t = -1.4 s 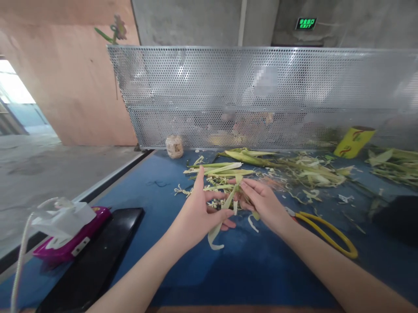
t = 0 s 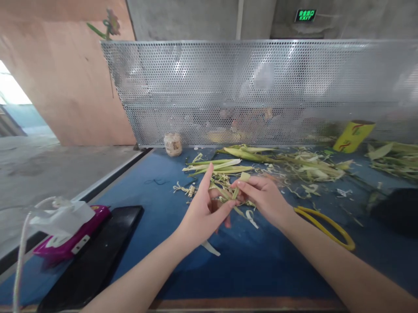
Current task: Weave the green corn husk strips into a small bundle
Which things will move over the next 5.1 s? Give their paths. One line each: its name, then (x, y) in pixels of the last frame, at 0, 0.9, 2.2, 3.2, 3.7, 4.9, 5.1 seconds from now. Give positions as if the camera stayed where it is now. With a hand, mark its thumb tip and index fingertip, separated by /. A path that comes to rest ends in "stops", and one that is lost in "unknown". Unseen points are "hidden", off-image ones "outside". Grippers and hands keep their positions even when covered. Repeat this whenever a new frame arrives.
green corn husk strip bundle: (235, 193) (227, 188) (232, 188) (225, 188) (228, 188) stops
left hand: (239, 202)/(209, 164) (229, 189)/(198, 160) (223, 183)/(184, 152) (224, 189)/(206, 170) (229, 190)/(206, 164) (224, 187)/(215, 172) (228, 189)/(217, 171)
right hand: (237, 182)/(231, 186) (229, 193)/(224, 196) (233, 189)/(236, 202) (234, 209)/(223, 204) (231, 186)/(240, 193) (229, 194)/(232, 207) (231, 187)/(232, 208)

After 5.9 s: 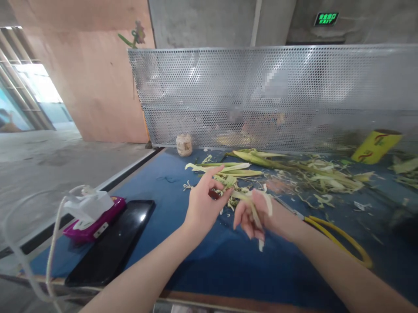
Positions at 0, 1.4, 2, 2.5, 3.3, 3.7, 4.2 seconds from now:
left hand: (231, 190)/(224, 169) (240, 201)/(233, 183) (238, 199)/(235, 183) (238, 193)/(234, 182) (239, 191)/(235, 182) (244, 195)/(234, 179) (229, 186)/(219, 168)
right hand: (247, 194)/(237, 229) (242, 195)/(239, 196) (242, 195)/(246, 197) (242, 192)/(248, 202) (244, 189)/(250, 200) (243, 191)/(250, 206) (240, 199)/(243, 206)

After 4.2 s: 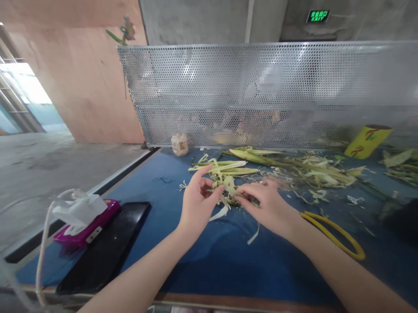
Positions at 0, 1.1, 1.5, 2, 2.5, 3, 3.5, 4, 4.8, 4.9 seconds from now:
green corn husk strip bundle: (230, 191) (241, 198) (235, 192) (235, 194) (236, 199) (236, 202) (238, 210) (234, 205) (230, 201) (229, 199)
left hand: (225, 185)/(214, 167) (247, 206)/(237, 184) (233, 191)/(223, 177) (236, 196)/(229, 185) (239, 203)/(232, 187) (240, 207)/(234, 191) (248, 218)/(242, 201) (239, 216)/(238, 193) (235, 209)/(233, 186) (233, 206)/(231, 185)
right hand: (237, 198)/(239, 205) (241, 191)/(238, 190) (259, 174)/(249, 195) (258, 171)/(249, 156) (273, 195)/(242, 182) (237, 196)/(248, 207) (235, 198)/(242, 207) (235, 208)/(241, 213) (241, 213)/(235, 209) (244, 206)/(234, 206)

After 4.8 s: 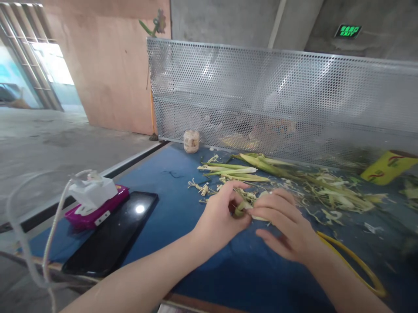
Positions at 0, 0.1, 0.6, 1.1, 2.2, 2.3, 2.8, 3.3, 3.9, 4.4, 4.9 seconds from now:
green corn husk strip bundle: (244, 207) (243, 204) (246, 205) (247, 207) (265, 223) (266, 223) (252, 207) (259, 198) (270, 193) (260, 196) (268, 198)
left hand: (248, 216)/(248, 191) (246, 212)/(246, 190) (252, 213)/(245, 182) (248, 215)/(233, 172) (266, 236)/(254, 187) (268, 234)/(252, 186) (258, 218)/(238, 178) (263, 215)/(235, 170) (265, 227)/(226, 176) (248, 190)/(229, 161) (222, 165)/(220, 159)
right hand: (255, 222)/(250, 216) (260, 214)/(249, 213) (256, 207)/(256, 212) (256, 203)/(251, 204) (274, 183)/(269, 185) (270, 185)/(263, 184) (254, 214)/(243, 207) (254, 211)/(250, 192) (267, 190)/(264, 182) (258, 205)/(250, 186) (268, 205)/(266, 196)

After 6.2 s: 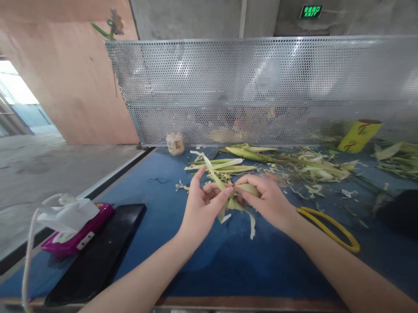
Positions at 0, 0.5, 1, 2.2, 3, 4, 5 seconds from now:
green corn husk strip bundle: (231, 194) (236, 199) (227, 192) (227, 191) (233, 193) (235, 186) (236, 194)
left hand: (230, 188)/(207, 166) (242, 198)/(220, 172) (231, 190)/(208, 168) (231, 203)/(206, 158) (239, 213)/(209, 163) (226, 188)/(194, 160) (238, 191)/(215, 168)
right hand: (237, 189)/(235, 193) (240, 184)/(252, 198) (230, 207)/(236, 205) (225, 202)/(224, 194) (226, 204)/(223, 198) (234, 185)/(232, 192) (235, 186)/(232, 184)

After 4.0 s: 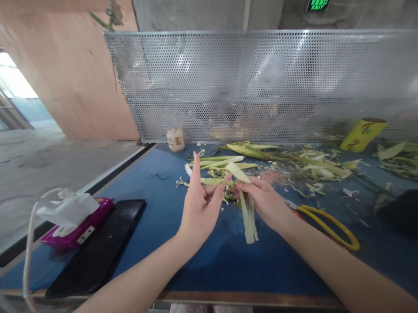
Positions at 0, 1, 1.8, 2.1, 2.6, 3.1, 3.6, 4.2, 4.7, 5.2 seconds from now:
green corn husk strip bundle: (236, 183) (237, 192) (229, 185) (228, 183) (230, 185) (233, 188) (242, 188) (239, 183) (237, 193) (240, 192)
left hand: (227, 185)/(195, 157) (239, 189)/(216, 165) (229, 184)/(210, 161) (225, 180)/(204, 159) (232, 187)/(204, 156) (226, 195)/(218, 156) (226, 195)/(225, 164) (229, 210)/(243, 177) (238, 202)/(212, 160) (240, 197)/(212, 162)
right hand: (235, 183)/(233, 189) (237, 184)/(233, 181) (238, 185)/(249, 193) (241, 186)/(248, 192) (239, 186)/(236, 196) (230, 190)/(232, 178) (235, 190)/(239, 198) (236, 180)/(242, 193) (234, 183)/(236, 194) (241, 176)/(240, 183)

